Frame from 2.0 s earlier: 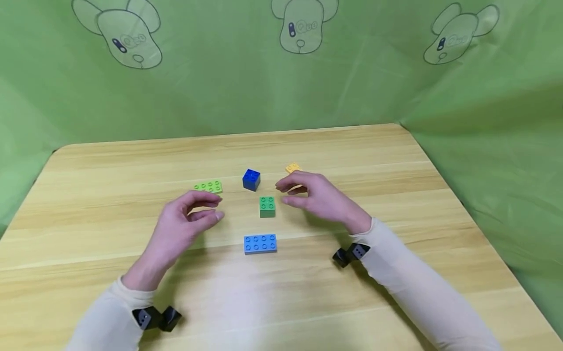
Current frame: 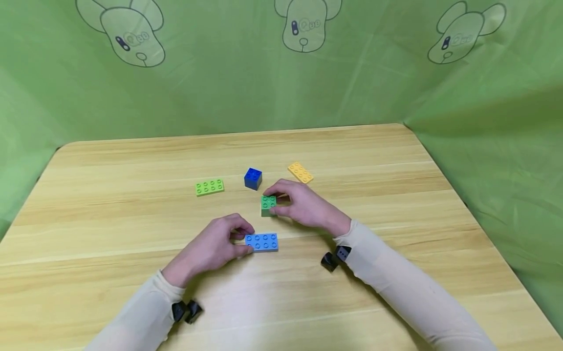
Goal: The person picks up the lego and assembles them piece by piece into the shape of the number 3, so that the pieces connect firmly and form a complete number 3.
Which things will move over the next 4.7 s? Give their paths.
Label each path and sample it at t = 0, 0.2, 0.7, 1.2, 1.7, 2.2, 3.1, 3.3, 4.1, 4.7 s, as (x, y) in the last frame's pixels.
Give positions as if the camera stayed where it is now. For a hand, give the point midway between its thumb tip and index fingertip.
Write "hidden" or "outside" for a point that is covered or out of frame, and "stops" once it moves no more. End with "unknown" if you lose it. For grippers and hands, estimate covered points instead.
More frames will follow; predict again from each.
green square lego brick: (268, 206) (269, 205) (271, 204) (275, 206) (274, 214) (271, 226) (272, 233) stops
right hand: (281, 203) (281, 203) (283, 202) (287, 203) (283, 212) (283, 224) (282, 232) stops

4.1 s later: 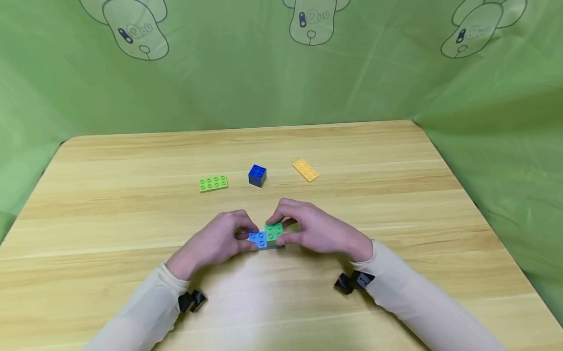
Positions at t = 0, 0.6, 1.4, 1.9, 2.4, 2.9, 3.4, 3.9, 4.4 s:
left hand: (273, 240) (273, 239) (271, 240) (271, 240) (265, 231) (242, 193) (228, 177) (224, 177) (224, 183)

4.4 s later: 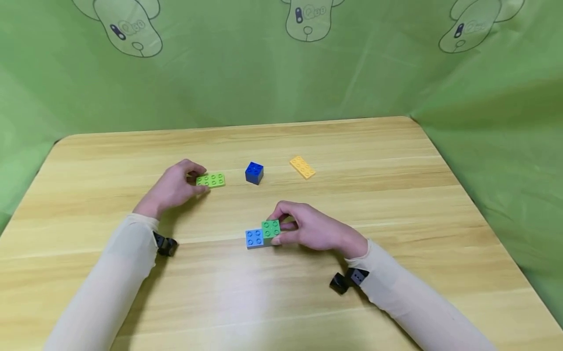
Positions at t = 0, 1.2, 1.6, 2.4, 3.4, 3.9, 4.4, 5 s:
lime green lego plate: (210, 180) (209, 183) (208, 183) (212, 185) (224, 199) (241, 207) (250, 213) (260, 221)
left hand: (221, 181) (218, 184) (216, 185) (222, 188) (233, 201) (248, 210) (257, 216) (266, 223)

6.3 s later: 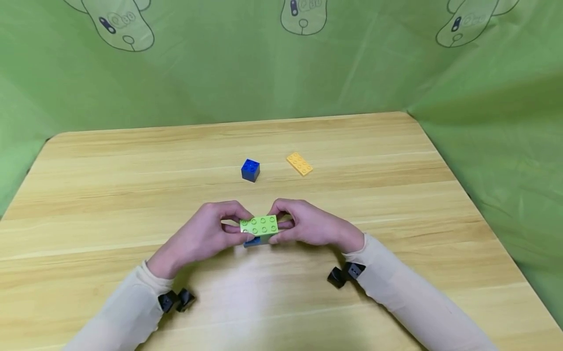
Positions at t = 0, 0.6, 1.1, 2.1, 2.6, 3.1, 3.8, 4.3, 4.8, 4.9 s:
left hand: (267, 232) (268, 231) (268, 231) (267, 229) (246, 197) (244, 169) (260, 163) (265, 164) stops

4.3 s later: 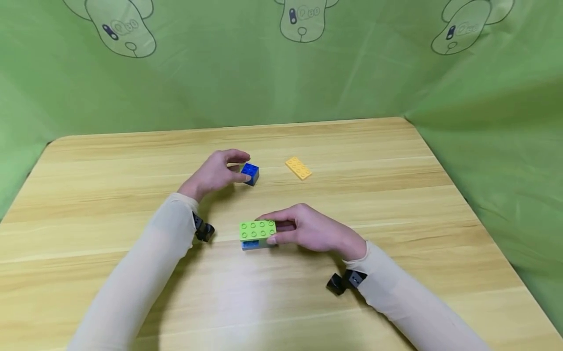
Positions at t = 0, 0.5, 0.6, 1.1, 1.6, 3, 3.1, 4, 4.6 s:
dark blue square lego brick: (250, 175) (250, 173) (251, 173) (251, 172) (251, 174) (242, 176) (241, 174) (241, 175) (245, 186)
left hand: (264, 167) (264, 170) (264, 170) (265, 170) (263, 173) (255, 174) (254, 173) (253, 175) (259, 185)

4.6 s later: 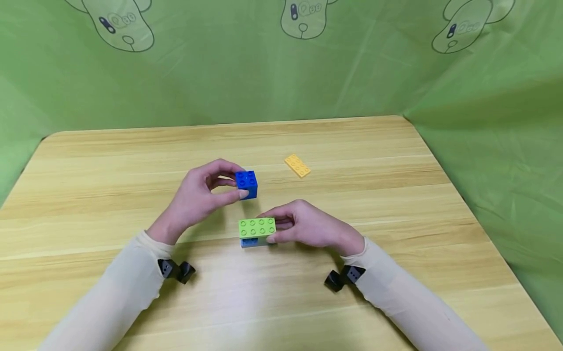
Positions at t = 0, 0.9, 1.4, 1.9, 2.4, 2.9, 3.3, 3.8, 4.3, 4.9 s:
dark blue square lego brick: (246, 184) (264, 204) (266, 209) (267, 215) (267, 217) stops
left hand: (259, 183) (276, 204) (278, 211) (280, 217) (280, 219) (281, 221) stops

